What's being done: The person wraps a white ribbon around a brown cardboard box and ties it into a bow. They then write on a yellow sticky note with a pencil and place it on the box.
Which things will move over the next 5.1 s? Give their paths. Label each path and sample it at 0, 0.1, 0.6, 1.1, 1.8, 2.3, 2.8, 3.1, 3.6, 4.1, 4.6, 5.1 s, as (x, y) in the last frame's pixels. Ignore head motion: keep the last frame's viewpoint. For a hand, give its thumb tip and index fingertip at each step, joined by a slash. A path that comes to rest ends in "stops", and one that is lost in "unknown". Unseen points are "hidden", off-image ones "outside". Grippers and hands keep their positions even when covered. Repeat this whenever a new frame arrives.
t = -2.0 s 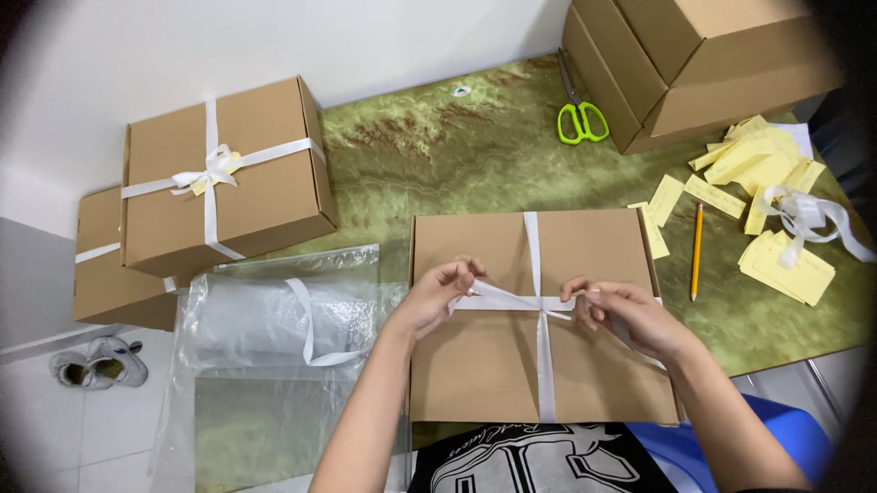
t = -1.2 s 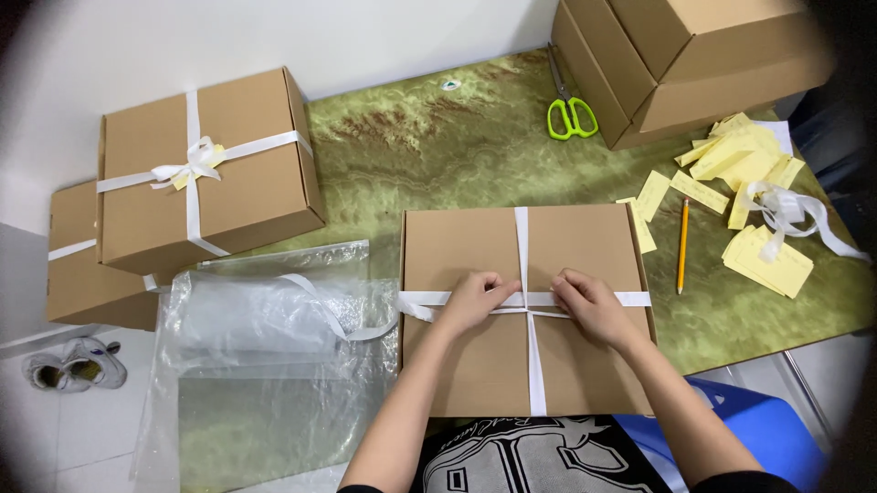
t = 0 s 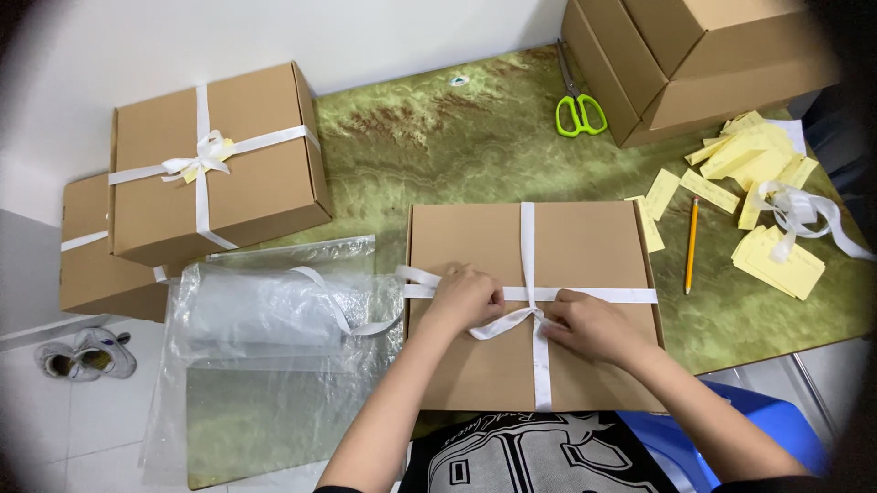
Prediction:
white ribbon: (532, 308) (533, 303) (553, 302) (543, 286) (541, 288) (548, 289) (543, 287) (540, 287) (540, 288) (539, 289) (546, 287) (548, 283)
left hand: (503, 311)/(497, 307) (501, 304)/(496, 301) (492, 291)/(489, 306) (486, 265)/(487, 281) (501, 225)/(505, 242) (526, 243)/(535, 246) (538, 280)/(553, 272) (542, 280)/(549, 272) (540, 277)/(536, 292) (538, 276)/(547, 283) (555, 276)/(558, 290) (544, 260)/(538, 288)
right hand: (545, 334)/(559, 329) (552, 320)/(559, 319) (595, 322)/(597, 334) (581, 276)/(602, 299) (563, 291)/(566, 315) (572, 252)/(564, 273) (542, 281)/(521, 276) (547, 289)/(520, 275) (547, 294)/(521, 279) (539, 292)/(527, 278) (548, 280)/(540, 278) (559, 274)/(565, 257)

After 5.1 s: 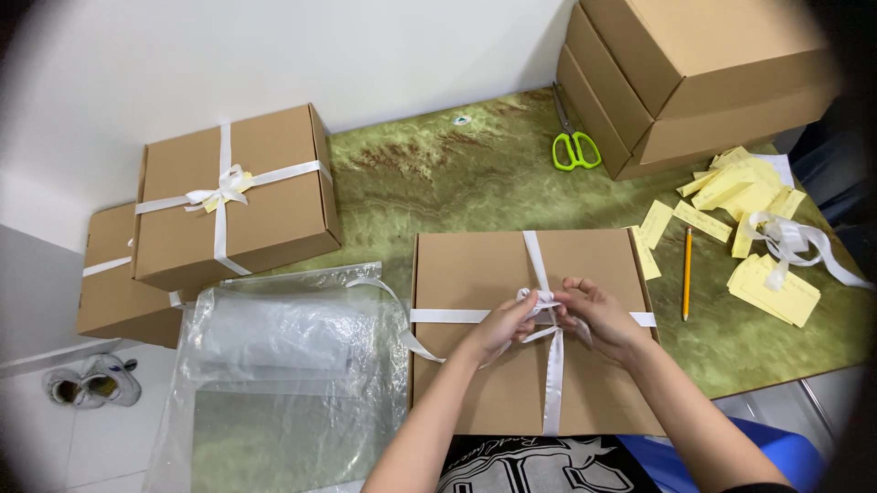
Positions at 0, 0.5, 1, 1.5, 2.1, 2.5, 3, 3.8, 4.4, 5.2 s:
left hand: (541, 286)/(536, 313) (535, 322)/(533, 322) (548, 292)/(539, 297) (546, 290)/(541, 297) (545, 319)/(539, 323) (547, 319)/(536, 324) (517, 293)/(529, 295) (500, 300)/(502, 274) (468, 302)/(466, 286) (570, 275)/(567, 268)
right hand: (557, 300)/(562, 284) (554, 295)/(550, 286) (537, 319)/(537, 308) (543, 311)/(543, 306) (549, 311)/(553, 291) (550, 301)/(552, 299) (594, 301)/(589, 301) (639, 315)/(634, 307) (671, 306)/(658, 294) (621, 445)/(604, 421)

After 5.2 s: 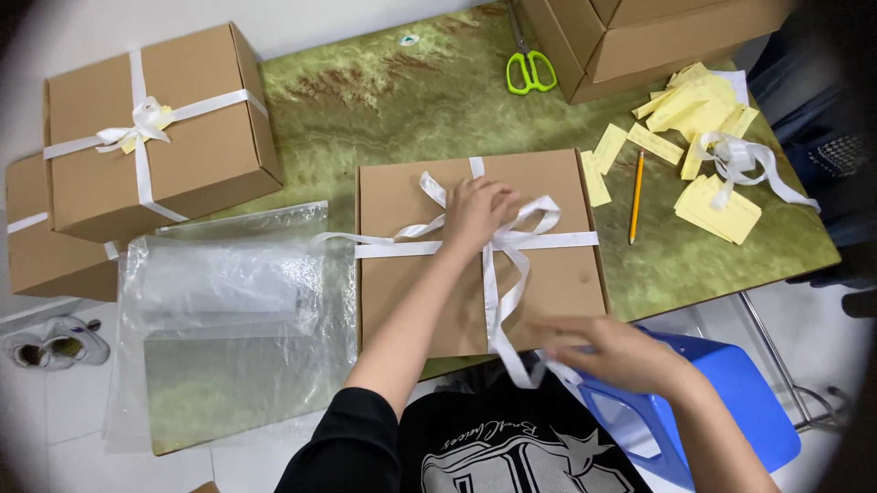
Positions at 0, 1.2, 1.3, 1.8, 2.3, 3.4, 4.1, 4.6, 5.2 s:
white ribbon: (499, 242) (484, 230) (480, 230) (473, 231) (481, 240) (490, 236) stops
left hand: (514, 198)/(512, 192) (428, 285)/(432, 289) (438, 299)/(441, 300) (443, 333)/(450, 329) (324, 371)/(324, 360) (498, 232)/(507, 222) (459, 282)/(445, 247) (511, 251)/(509, 221) (494, 237)/(491, 234)
right hand: (548, 353)/(537, 334) (495, 231)/(499, 228) (493, 230)/(495, 226) (477, 230)/(480, 224) (506, 242)/(499, 234) (483, 290)/(481, 291) (547, 223)/(545, 199) (549, 240)/(555, 200) (556, 204)/(550, 194)

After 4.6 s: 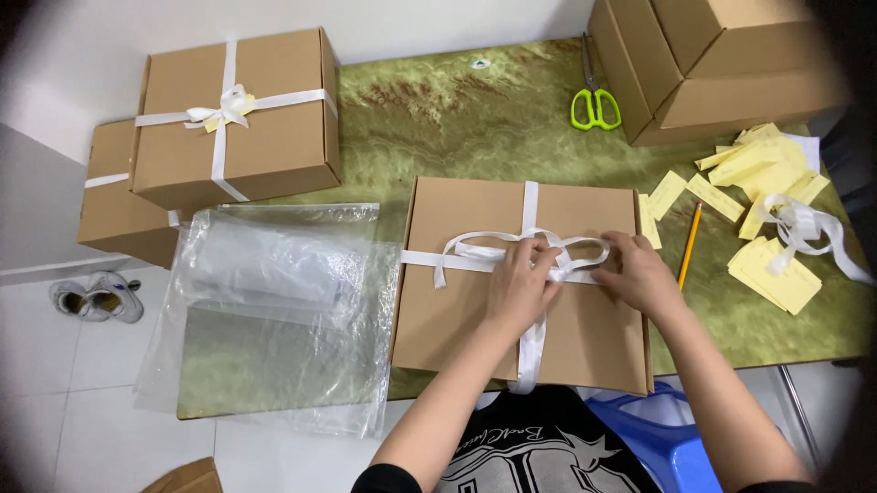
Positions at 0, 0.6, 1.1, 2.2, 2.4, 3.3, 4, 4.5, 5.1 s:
white ribbon: (545, 266) (539, 264) (534, 262) (529, 273) (531, 269) (517, 265) (525, 268) (532, 279) (522, 274)
left hand: (553, 282)/(557, 253) (537, 266)/(534, 263) (535, 266)/(530, 261) (493, 267)/(502, 232) (474, 250)/(468, 218) (448, 215)/(432, 240) (434, 224)/(433, 233) (518, 340)/(506, 333) (478, 285)/(483, 280)
right hand: (592, 278)/(604, 239) (606, 243)/(602, 233) (566, 264)/(569, 248) (561, 227)/(561, 218) (565, 228)/(564, 216) (631, 233)/(622, 236) (640, 249)/(650, 242) (542, 308)/(550, 306) (522, 321)/(534, 314)

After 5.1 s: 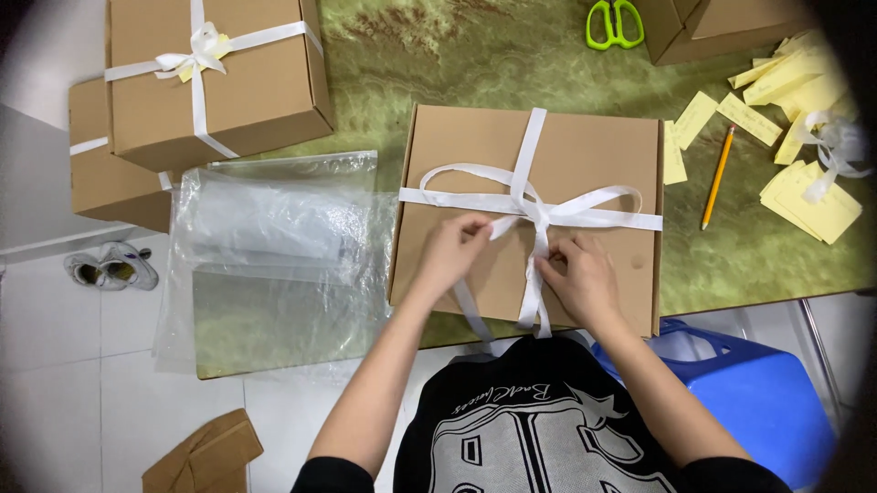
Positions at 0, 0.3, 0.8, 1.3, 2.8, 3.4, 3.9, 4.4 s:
white ribbon: (537, 215) (541, 211) (516, 184) (569, 210) (507, 198) (525, 184) (534, 186) (528, 196)
left hand: (490, 229)/(495, 224) (434, 182)/(439, 174) (294, 141)/(269, 128) (465, 188)/(457, 175) (525, 168)/(520, 196) (522, 175)/(523, 179) (537, 178)/(536, 178) (486, 193)/(486, 188)
right hand: (537, 265)/(550, 257) (545, 255)/(555, 251) (639, 181)/(634, 170) (631, 134)/(625, 116) (510, 193)/(496, 185) (741, 250)/(761, 274) (547, 170)/(537, 193) (594, 189)/(591, 202)

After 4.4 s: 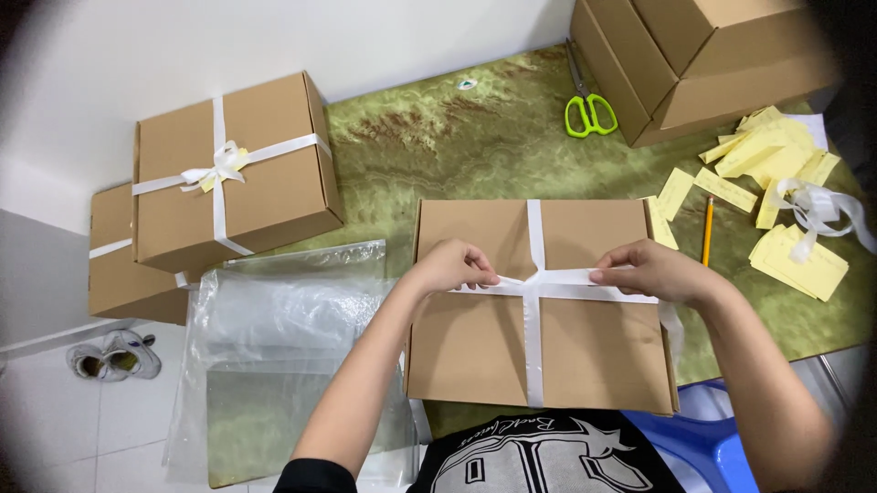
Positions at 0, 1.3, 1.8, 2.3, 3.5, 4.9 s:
white ribbon: (533, 285) (541, 299) (546, 300) (541, 303) (543, 308) (550, 298)
left hand: (493, 283)/(492, 277) (451, 292)/(445, 298) (524, 240)/(516, 261) (513, 286)/(514, 293) (551, 306)/(544, 314) (549, 308)/(550, 304)
right hand: (595, 277)/(594, 288) (643, 280)/(650, 307) (600, 272)/(593, 288) (583, 312)/(564, 313) (581, 296)/(579, 284) (566, 297)/(561, 291)

